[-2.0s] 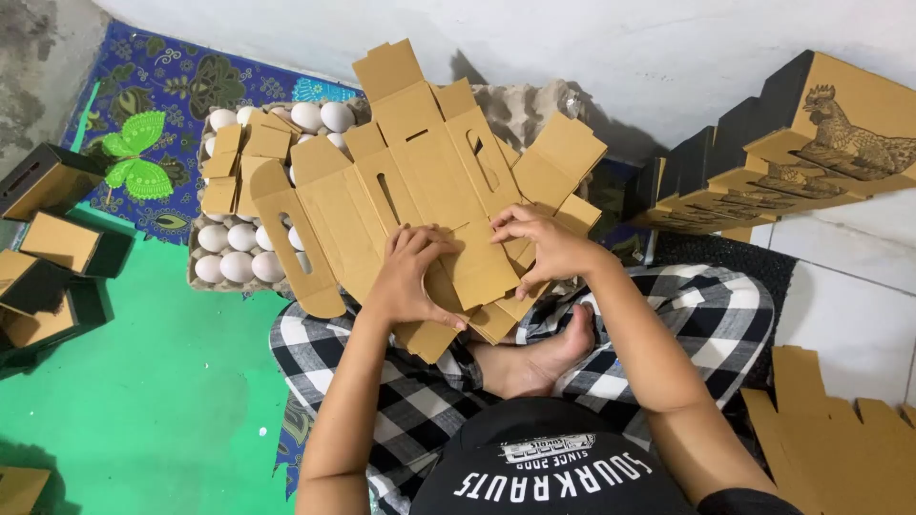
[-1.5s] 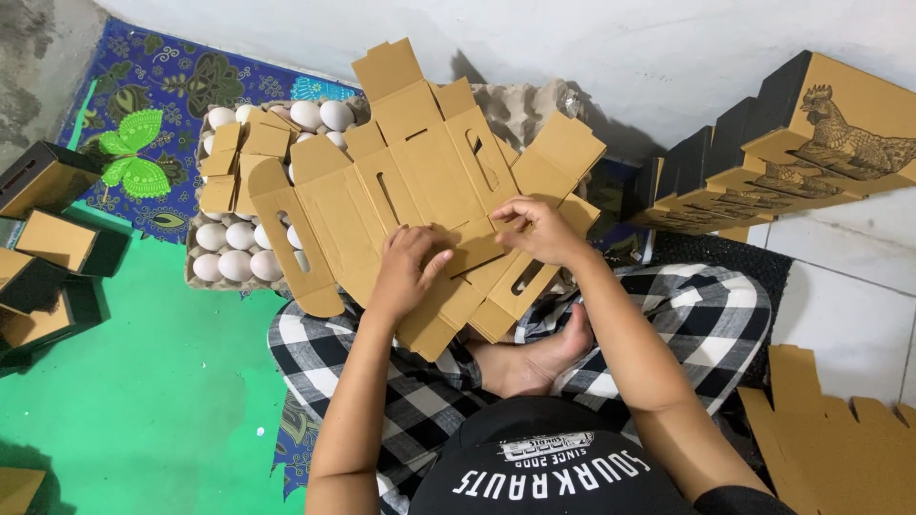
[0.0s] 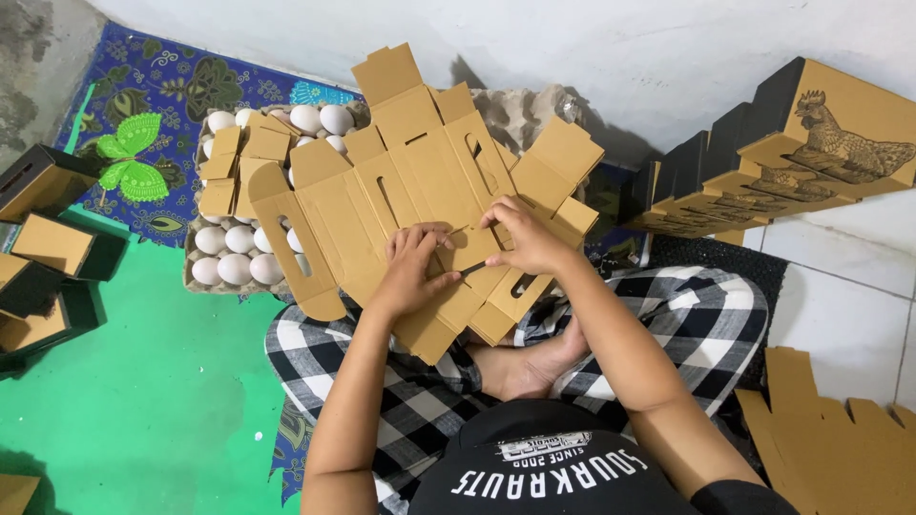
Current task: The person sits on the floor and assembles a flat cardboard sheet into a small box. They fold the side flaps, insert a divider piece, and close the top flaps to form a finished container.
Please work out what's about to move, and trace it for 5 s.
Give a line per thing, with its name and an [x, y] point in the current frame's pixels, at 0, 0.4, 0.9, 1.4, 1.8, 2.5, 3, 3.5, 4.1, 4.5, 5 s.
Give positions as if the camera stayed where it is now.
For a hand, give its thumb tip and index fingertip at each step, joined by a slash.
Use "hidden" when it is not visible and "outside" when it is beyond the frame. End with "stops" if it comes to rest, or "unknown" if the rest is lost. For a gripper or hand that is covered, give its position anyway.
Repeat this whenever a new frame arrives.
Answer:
left hand: [458, 281]/[450, 247] [457, 302]/[436, 206] [460, 289]/[429, 200] [447, 253]/[392, 190] [435, 256]/[426, 195] [449, 240]/[436, 202] [460, 238]/[439, 185] [421, 241]/[433, 193] [420, 228]/[399, 173] [458, 252]/[410, 182] [446, 216]/[398, 171]
right hand: [490, 267]/[486, 230] [503, 279]/[489, 238] [492, 248]/[492, 244] [465, 199]/[480, 187] [459, 186]/[470, 177] [450, 195]/[454, 176] [441, 234]/[455, 174] [484, 214]/[459, 174] [479, 191]/[471, 194] [478, 232]/[469, 223] [464, 223]/[464, 194]

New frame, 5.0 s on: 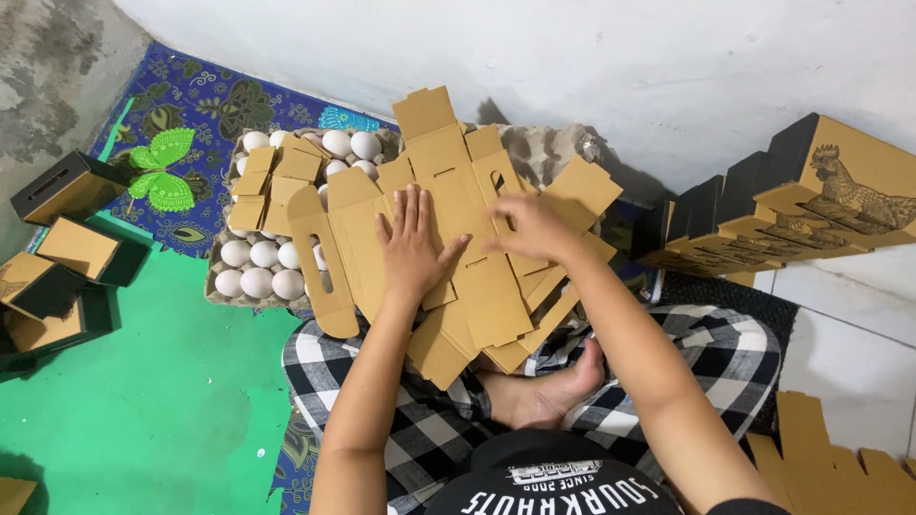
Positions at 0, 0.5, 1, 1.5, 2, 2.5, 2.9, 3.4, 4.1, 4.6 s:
flat brown die-cut cardboard box sheet: [428, 235] [434, 246] [436, 251] [436, 247] [437, 248] [434, 246] [435, 247] [440, 254] stops
left hand: [470, 238]/[425, 193] [486, 258]/[445, 205] [483, 258]/[437, 202] [456, 222]/[451, 187] [460, 217]/[449, 193] [460, 217]/[453, 192] [460, 216]/[443, 196] [488, 277]/[459, 189] [454, 176]/[438, 140] [445, 176]/[454, 167]
right hand: [486, 246]/[488, 218] [452, 183]/[481, 140] [495, 157]/[481, 170] [487, 213]/[460, 196] [490, 213]/[470, 193] [488, 210]/[472, 192] [493, 203]/[494, 187] [496, 276]/[490, 189] [481, 152]/[479, 132] [473, 181]/[475, 166]

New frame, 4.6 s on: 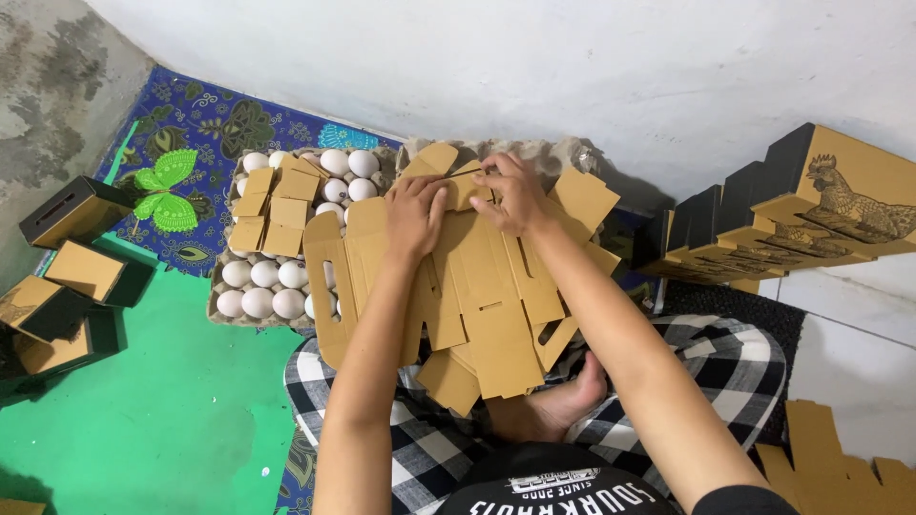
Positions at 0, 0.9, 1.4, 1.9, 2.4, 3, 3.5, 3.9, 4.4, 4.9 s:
flat brown die-cut cardboard box sheet: [434, 273] [431, 269] [431, 268] [432, 267] [453, 256] [479, 252] stops
left hand: [442, 193]/[451, 184] [443, 197]/[439, 172] [441, 202]/[444, 186] [436, 207]/[439, 168] [440, 225]/[403, 187] [465, 223]/[440, 191] [456, 221]/[463, 209] [453, 230]/[464, 211] [464, 217]/[458, 212] [465, 216]/[461, 213]
right hand: [469, 197]/[471, 182] [486, 194]/[479, 172] [485, 197]/[474, 176] [473, 194]/[465, 174] [481, 189]/[512, 142] [478, 198]/[464, 180] [479, 238]/[470, 220] [477, 242]/[466, 206] [482, 225]/[483, 196] [486, 219]/[489, 209]

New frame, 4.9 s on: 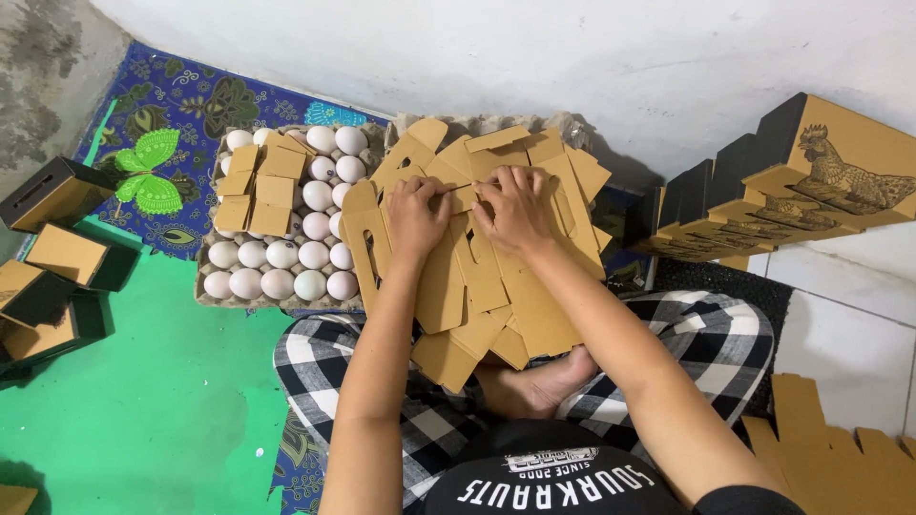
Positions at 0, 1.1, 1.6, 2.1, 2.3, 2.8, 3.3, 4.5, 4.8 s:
left hand: [453, 197]/[449, 195] [452, 198]/[436, 199] [448, 192]/[440, 168] [444, 191]/[439, 177] [476, 253]/[461, 215] [480, 264]/[451, 206] [466, 269]/[450, 208] [459, 277]/[449, 217] [455, 267]/[446, 216]
right hand: [474, 201]/[478, 190] [474, 208]/[484, 186] [496, 322]/[476, 226] [484, 284]/[477, 229] [475, 264]/[477, 218] [463, 269]/[474, 211] [472, 272]/[471, 215] [485, 273]/[474, 213] [483, 270]/[480, 246]

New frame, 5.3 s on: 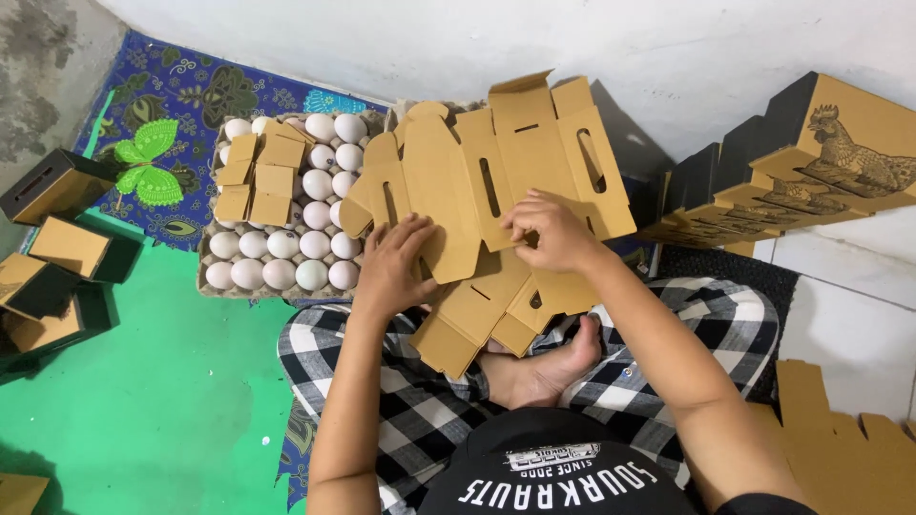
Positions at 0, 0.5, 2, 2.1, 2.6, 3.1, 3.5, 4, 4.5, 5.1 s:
flat brown die-cut cardboard box sheet: [488, 187] [490, 193] [491, 202] [491, 201] [492, 203] [492, 202] [492, 200] [488, 209] stops
left hand: [438, 288]/[435, 229] [447, 247]/[436, 226] [453, 253]/[437, 229] [457, 253]/[435, 229] [447, 258]/[439, 227] [455, 245]/[442, 208] [459, 249]/[442, 209] [434, 193]/[432, 170] [440, 198]/[432, 176] [442, 202]/[426, 173]
right hand: [518, 249]/[519, 243] [468, 241]/[482, 215] [450, 251]/[469, 221] [448, 255]/[469, 221] [472, 249]/[476, 224] [478, 214]/[477, 195] [442, 178]/[457, 122] [448, 182]/[444, 165] [454, 193]/[442, 178] [465, 193]/[446, 168]

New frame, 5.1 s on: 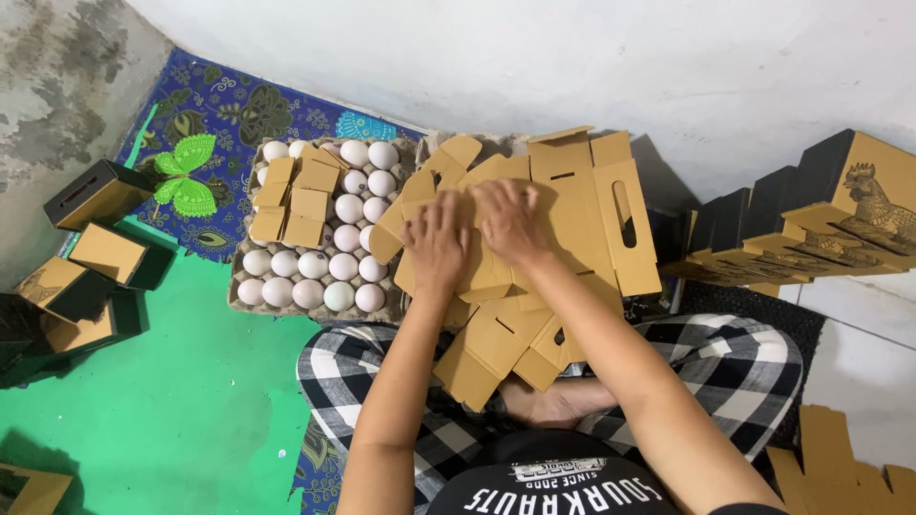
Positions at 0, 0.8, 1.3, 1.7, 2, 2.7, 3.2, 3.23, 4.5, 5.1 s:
left hand: [467, 224]/[452, 195] [454, 222]/[427, 217] [421, 230]/[393, 179] [420, 233]/[400, 178] [422, 231]/[420, 205] [415, 200]/[410, 198] [414, 205]/[414, 201] [413, 206]/[413, 201] [442, 277]/[427, 252] [437, 287]/[428, 250]
right hand: [488, 215]/[471, 190] [486, 205]/[490, 194] [448, 229]/[453, 232] [445, 215]/[435, 173] [445, 225]/[425, 202] [443, 229]/[439, 217] [431, 231]/[436, 206] [431, 230]/[436, 206] [428, 283]/[438, 226] [441, 296]/[439, 225]

